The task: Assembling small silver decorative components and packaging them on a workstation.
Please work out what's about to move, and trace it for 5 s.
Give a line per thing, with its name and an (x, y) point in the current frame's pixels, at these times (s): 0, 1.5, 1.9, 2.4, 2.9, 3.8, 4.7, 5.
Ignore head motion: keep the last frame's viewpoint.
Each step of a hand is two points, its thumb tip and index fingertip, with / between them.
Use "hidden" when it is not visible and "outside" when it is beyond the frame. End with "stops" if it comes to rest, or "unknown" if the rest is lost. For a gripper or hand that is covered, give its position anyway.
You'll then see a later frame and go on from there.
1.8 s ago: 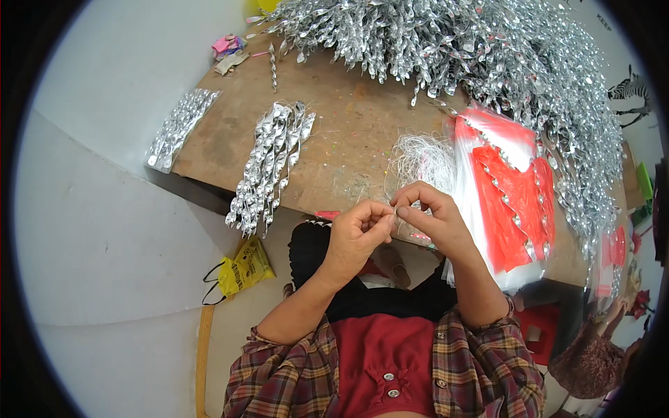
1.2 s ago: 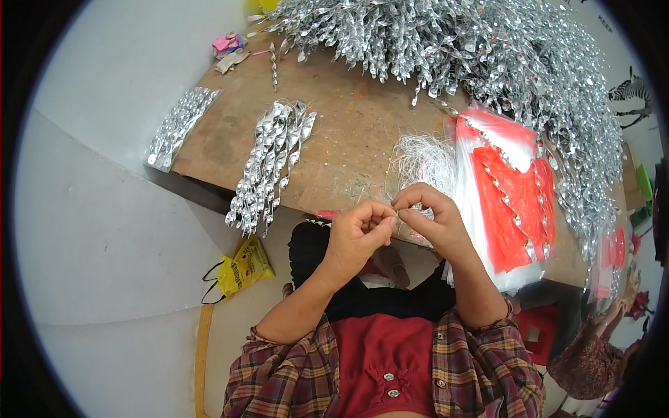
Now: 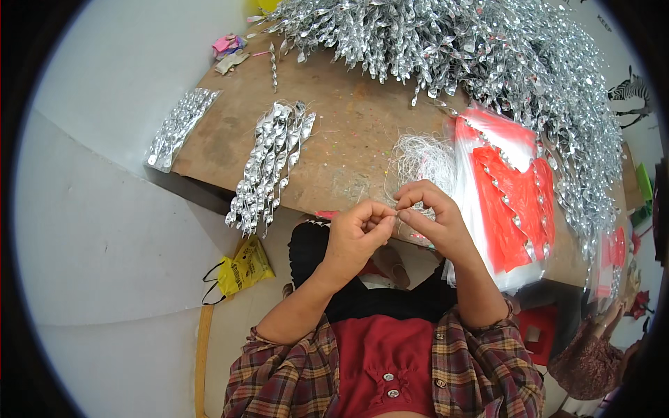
twisted silver spiral strip: (323, 225) (318, 246) (326, 240) (318, 244) (311, 245) (314, 244) (316, 247) (320, 243)
right hand: (404, 218)/(406, 212) (415, 213)/(411, 212) (401, 216)/(405, 211) (419, 199)/(412, 200) (416, 198)/(408, 205) (403, 211)/(406, 207) (404, 214)/(404, 207) (409, 209)/(409, 207)

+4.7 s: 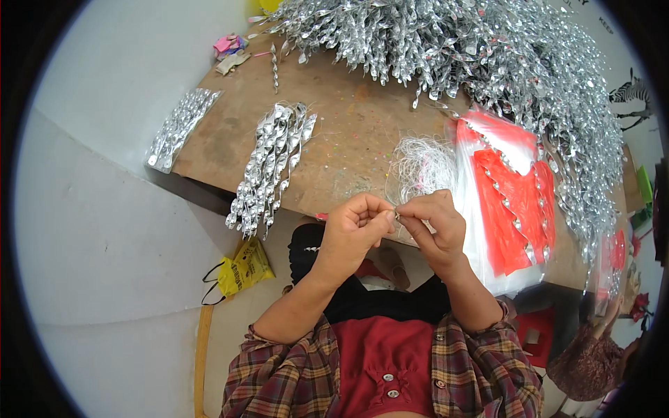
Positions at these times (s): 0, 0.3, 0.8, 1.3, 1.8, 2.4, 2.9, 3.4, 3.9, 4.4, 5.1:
twisted silver spiral strip: (316, 250) (320, 246) (311, 246) (315, 245) (319, 245) (272, 167) (257, 173) hidden hidden hidden hidden
twisted silver spiral strip: (275, 68) (275, 68) (275, 68) (275, 68) (275, 68) (275, 68) (275, 68) (275, 68) (275, 68) (238, 79) (384, 285)
thin white string: (396, 214) (401, 211) (397, 211) (399, 210) (401, 225) (339, 126) hidden hidden hidden hidden hidden
right hand: (404, 218)/(404, 210) (409, 213)/(410, 210) (403, 218)/(399, 197) (404, 213)/(403, 207) (465, 151)/(462, 152) (451, 170)/(447, 165) (432, 188)/(430, 185) (414, 215)/(410, 211) (391, 245)/(389, 239) (392, 246)/(391, 239) (444, 252)/(445, 247)

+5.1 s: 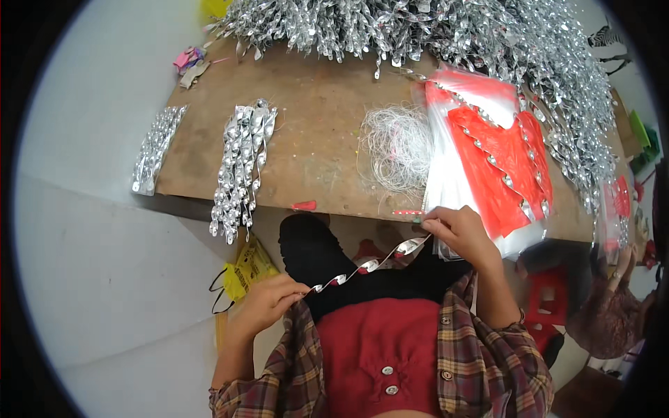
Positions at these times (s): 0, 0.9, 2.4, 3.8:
twisted silver spiral strip: (368, 266) (295, 217) (354, 187) (351, 194)
thin white string: hidden (377, 197) (369, 166) (368, 172)
left hand: (300, 298)/(304, 291) (327, 204)/(329, 179) (358, 200)/(363, 179) (355, 206)/(360, 184)
right hand: (430, 222)/(431, 216) (395, 211)/(385, 202) (376, 186)/(379, 167) (376, 189)/(374, 172)

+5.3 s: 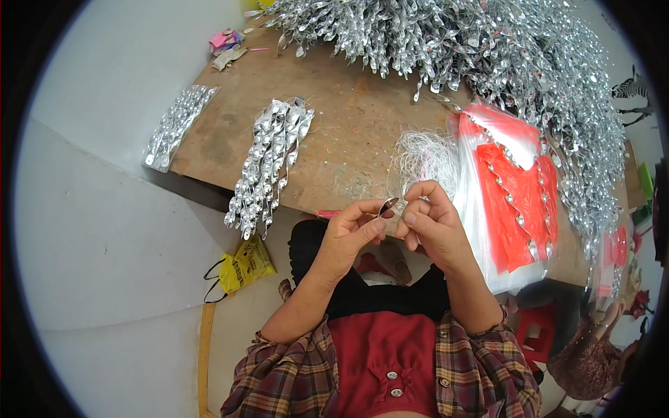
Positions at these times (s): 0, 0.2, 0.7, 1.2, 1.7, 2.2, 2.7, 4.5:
twisted silver spiral strip: (383, 211) (384, 212) (386, 221) (375, 233) (385, 214) (322, 238) (330, 240) (320, 251)
thin white string: (402, 194) (404, 195) (401, 205) (391, 213) (395, 199) (408, 190) (403, 195) (388, 212)
left hand: (382, 223)/(386, 206) (382, 223)/(386, 207) (387, 233)/(393, 213) (382, 215)/(386, 214) (395, 220)/(399, 205) (370, 224)/(379, 204) (365, 236)/(371, 214) (378, 217)/(384, 214)
right hand: (409, 214)/(408, 197) (409, 215)/(408, 198) (406, 214)/(407, 201) (397, 223)/(398, 217) (405, 199)/(399, 197) (445, 176)/(439, 173) (442, 176)/(435, 175) (399, 216)/(396, 214)

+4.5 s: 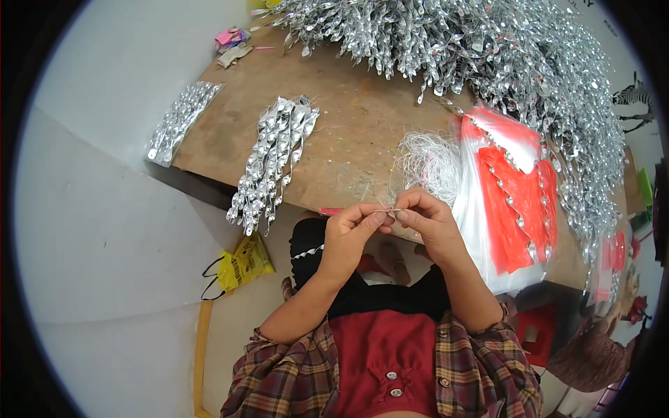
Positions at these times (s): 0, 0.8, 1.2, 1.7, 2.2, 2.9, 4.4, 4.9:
twisted silver spiral strip: (322, 248) (323, 247) (322, 250) (316, 254) (314, 257) (317, 253) (259, 169) hidden
left hand: (380, 215)/(387, 212) (386, 223)/(383, 218) (385, 224)/(385, 225) (383, 219)/(385, 217) (379, 220)/(381, 220) (385, 223)/(389, 218) (269, 150)/(259, 138) (311, 224)/(312, 210)
right hand: (401, 214)/(399, 212) (396, 217)/(398, 210) (395, 218)/(394, 213) (400, 219)/(399, 214) (398, 220)/(396, 212) (415, 207)/(413, 204) (457, 186)/(449, 182) (432, 85)/(441, 78)

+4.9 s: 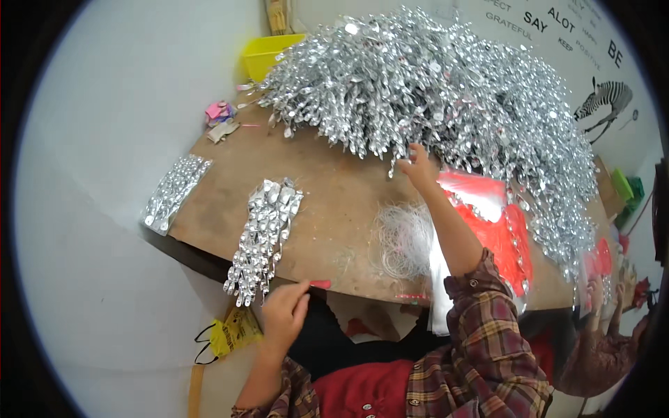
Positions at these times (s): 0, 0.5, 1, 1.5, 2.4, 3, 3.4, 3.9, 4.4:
twisted silver spiral strip: hidden (410, 174) (339, 288) (317, 308) (358, 280) (362, 287) (356, 293) (364, 286) (338, 298)
thin white string: hidden hidden hidden (394, 286) (375, 269) (372, 267) (362, 280) (368, 266) (393, 264)
left hand: (302, 296)/(302, 284) (320, 299)/(321, 290) (296, 250)/(304, 238) (308, 272)/(309, 257) (361, 292)/(360, 269) (366, 299)/(364, 275) (353, 284)/(360, 281) (366, 285)/(364, 267) (369, 293)/(374, 272)
right hand: (399, 158)/(407, 150) (421, 199)/(418, 213) (402, 330)/(403, 337) (407, 297)/(406, 291) (382, 274)/(384, 265) (380, 275)/(377, 264) (371, 285)/(365, 281) (374, 272)/(368, 272) (415, 250)/(409, 251)

